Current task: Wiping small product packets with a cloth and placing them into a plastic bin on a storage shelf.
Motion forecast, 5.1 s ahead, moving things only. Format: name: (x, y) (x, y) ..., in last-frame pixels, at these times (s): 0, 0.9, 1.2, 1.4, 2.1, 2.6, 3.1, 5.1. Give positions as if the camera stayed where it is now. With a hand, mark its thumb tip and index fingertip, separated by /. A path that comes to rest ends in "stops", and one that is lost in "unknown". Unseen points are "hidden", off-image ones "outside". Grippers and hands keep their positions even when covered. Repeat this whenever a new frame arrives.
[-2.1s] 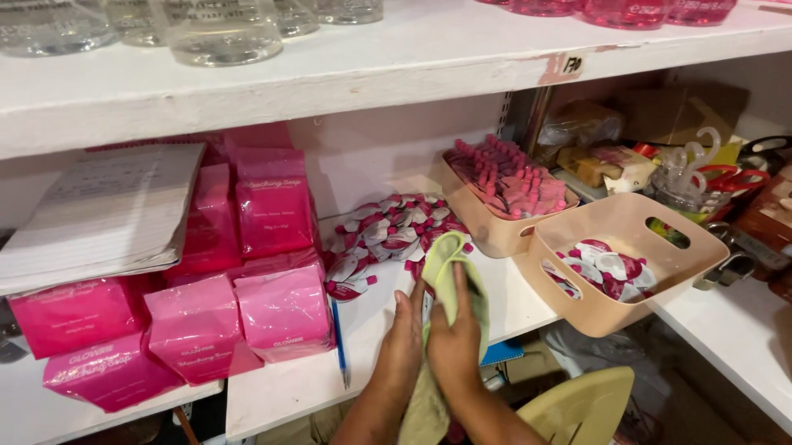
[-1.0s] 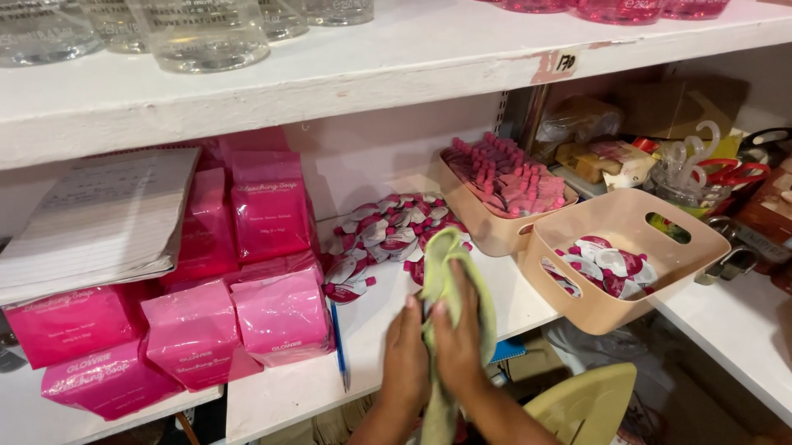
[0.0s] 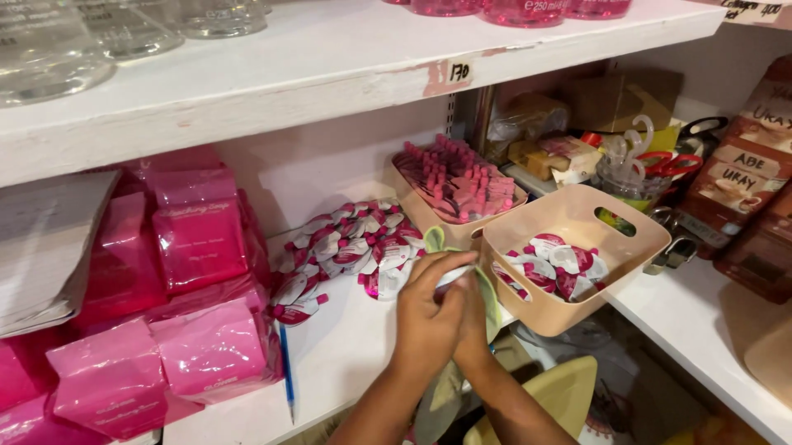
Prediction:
light green cloth: (460, 324) (441, 328) (437, 337) (439, 344) (435, 367) (435, 359) (411, 362) (361, 306)
pink and white spout packet: hidden hidden hidden hidden (352, 296) (349, 313) (346, 313) hidden
left hand: (455, 285)/(467, 255) (331, 302)/(313, 273) (342, 308)/(346, 277) (340, 301)/(338, 279) (365, 314)/(340, 275) (368, 314)/(342, 289) (322, 309)/(345, 292) unknown
right hand: (439, 292)/(443, 273) (430, 296)/(444, 262) (429, 298)/(444, 265) (436, 298)/(453, 267) (437, 319)/(453, 287) (430, 328)/(454, 288) (420, 332)/(439, 298) (342, 319)/(362, 280)

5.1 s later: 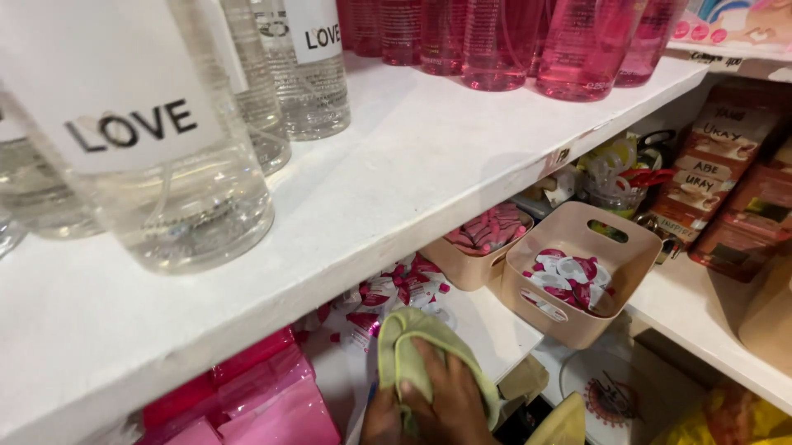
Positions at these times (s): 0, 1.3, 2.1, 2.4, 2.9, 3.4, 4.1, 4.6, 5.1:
light green cloth: (427, 358) (516, 364) (528, 359) (520, 365) (513, 382) (496, 394) (465, 391) (472, 389) (492, 396)
right hand: (409, 375)/(423, 329) (471, 346)/(474, 311) (480, 345)/(480, 309) (476, 341)/(479, 307) (508, 335)/(505, 304) (481, 361)/(484, 325) (442, 400)/(449, 345) (446, 402)/(443, 354) (468, 380)/(464, 345)

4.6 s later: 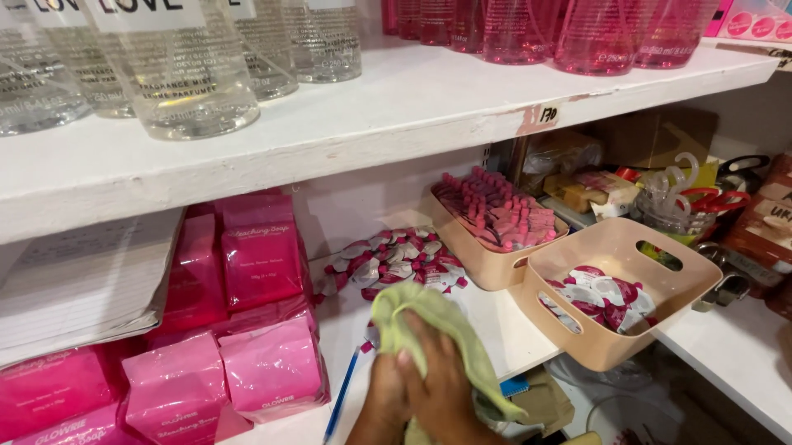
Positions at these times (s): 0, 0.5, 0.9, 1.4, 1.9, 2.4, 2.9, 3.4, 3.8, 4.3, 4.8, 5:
light green cloth: (433, 346) (449, 354) (467, 344) (477, 343) (484, 319) (492, 349) (489, 356) (477, 349) (468, 351) (449, 350) (461, 350) (499, 342)
pink and white spout packet: hidden hidden (429, 338) (450, 319) hidden hidden hidden hidden hidden hidden hidden hidden
pink and white spout packet: (372, 331) (372, 331) (372, 331) (372, 331) (372, 331) (388, 316) (403, 300) (450, 337) (444, 331) (462, 326) (481, 320) (490, 317)
left hand: (389, 323)/(418, 307) (407, 314)/(419, 296) (397, 321)/(434, 302) (459, 316)/(463, 300) (585, 299)/(615, 261) (423, 315)/(405, 283) (414, 313)/(406, 288) (430, 336)/(462, 327) (428, 320)/(444, 306) (424, 322)/(447, 305) (421, 301)/(450, 288) (491, 314)/(495, 285)
right hand: (405, 352)/(414, 311) (427, 334)/(434, 306) (445, 308)/(458, 276) (475, 304)/(478, 277) (503, 312)/(511, 285) (505, 299)/(503, 279) (502, 304)/(503, 286) (468, 306)/(480, 276) (465, 305)/(473, 277) (438, 349)/(467, 301) (449, 357)/(458, 314) (503, 297)/(509, 271)

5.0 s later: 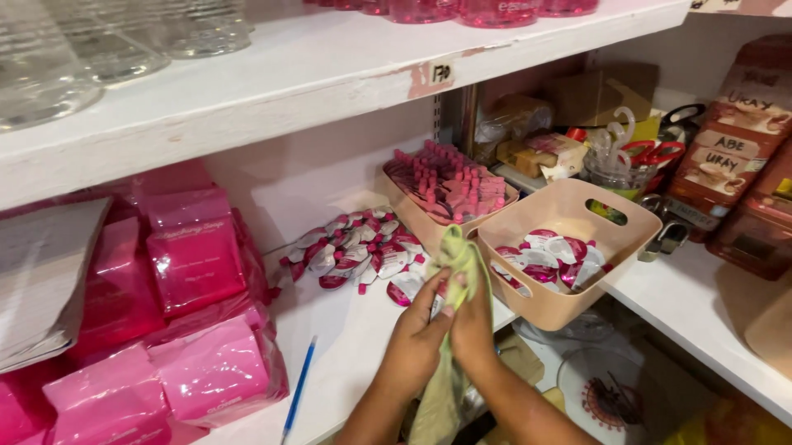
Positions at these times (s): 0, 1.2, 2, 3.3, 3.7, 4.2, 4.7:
light green cloth: (453, 328) (460, 322) (408, 337) (412, 338) (479, 301) (454, 300) (460, 317)
pink and white spout packet: (403, 289) (401, 299) hidden hidden (472, 308) hidden hidden
left hand: (440, 301)/(444, 270) (409, 315)/(402, 291) (355, 312)/(389, 296) (376, 290)/(405, 270) (489, 309)/(474, 284) (540, 254)/(564, 218) (379, 279)/(365, 248)
right hand: (453, 282)/(459, 255) (477, 272)/(479, 252) (401, 329)/(411, 290) (399, 346)/(407, 306) (472, 269)/(468, 252) (463, 272)/(478, 243) (464, 272)/(475, 247)

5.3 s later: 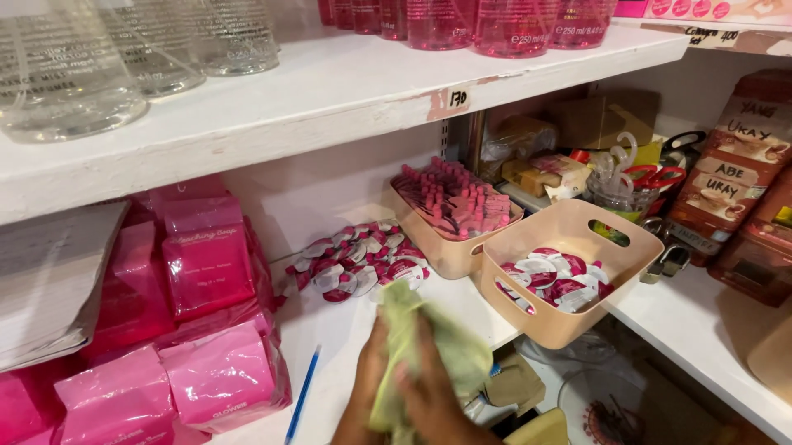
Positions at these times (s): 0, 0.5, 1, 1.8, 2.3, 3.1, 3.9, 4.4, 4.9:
light green cloth: (423, 352) (420, 357) (436, 347) (406, 367) (460, 323) (453, 333) (417, 340) (411, 356) (413, 355)
pink and white spout packet: hidden (388, 331) (395, 330) (438, 316) (468, 307) hidden hidden hidden hidden
left hand: (380, 314)/(400, 302) (358, 331)/(389, 319) (378, 322)/(392, 314) (368, 309)/(390, 284) (474, 312)/(477, 292) (411, 298)/(397, 271) (384, 340)/(397, 322) (347, 330)/(389, 313) (386, 323)/(395, 309)
right hand: (416, 349)/(432, 307) (404, 349)/(421, 311) (415, 319)/(426, 289) (394, 376)/(409, 333) (460, 304)/(457, 287) (456, 297)/(463, 274) (394, 353)/(409, 309) (390, 368)/(396, 330) (407, 334)/(416, 299)

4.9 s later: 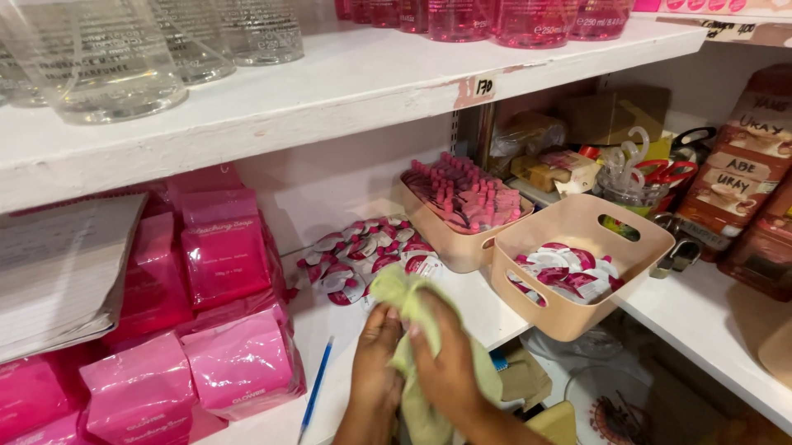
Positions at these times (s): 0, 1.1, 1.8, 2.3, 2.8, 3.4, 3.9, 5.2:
light green cloth: (423, 346) (457, 340) (450, 303) (453, 330) (428, 334) (436, 345) (438, 347) (457, 342)
pink and white spout packet: hidden (383, 294) (383, 294) (383, 291) (392, 304) (403, 323) (414, 329) (431, 326)
left hand: (395, 317)/(404, 303) (441, 327)/(436, 303) (533, 277)/(548, 234) (408, 316)/(393, 285) (392, 318)/(405, 309) (402, 322)/(401, 312) (387, 320)/(398, 314) (435, 323)/(444, 303)
right hand: (417, 326)/(426, 292) (454, 289)/(459, 263) (474, 297)/(474, 272) (459, 292)/(465, 268) (411, 336)/(419, 299) (426, 302)/(431, 280) (436, 292)/(444, 271) (455, 285)/(459, 270)

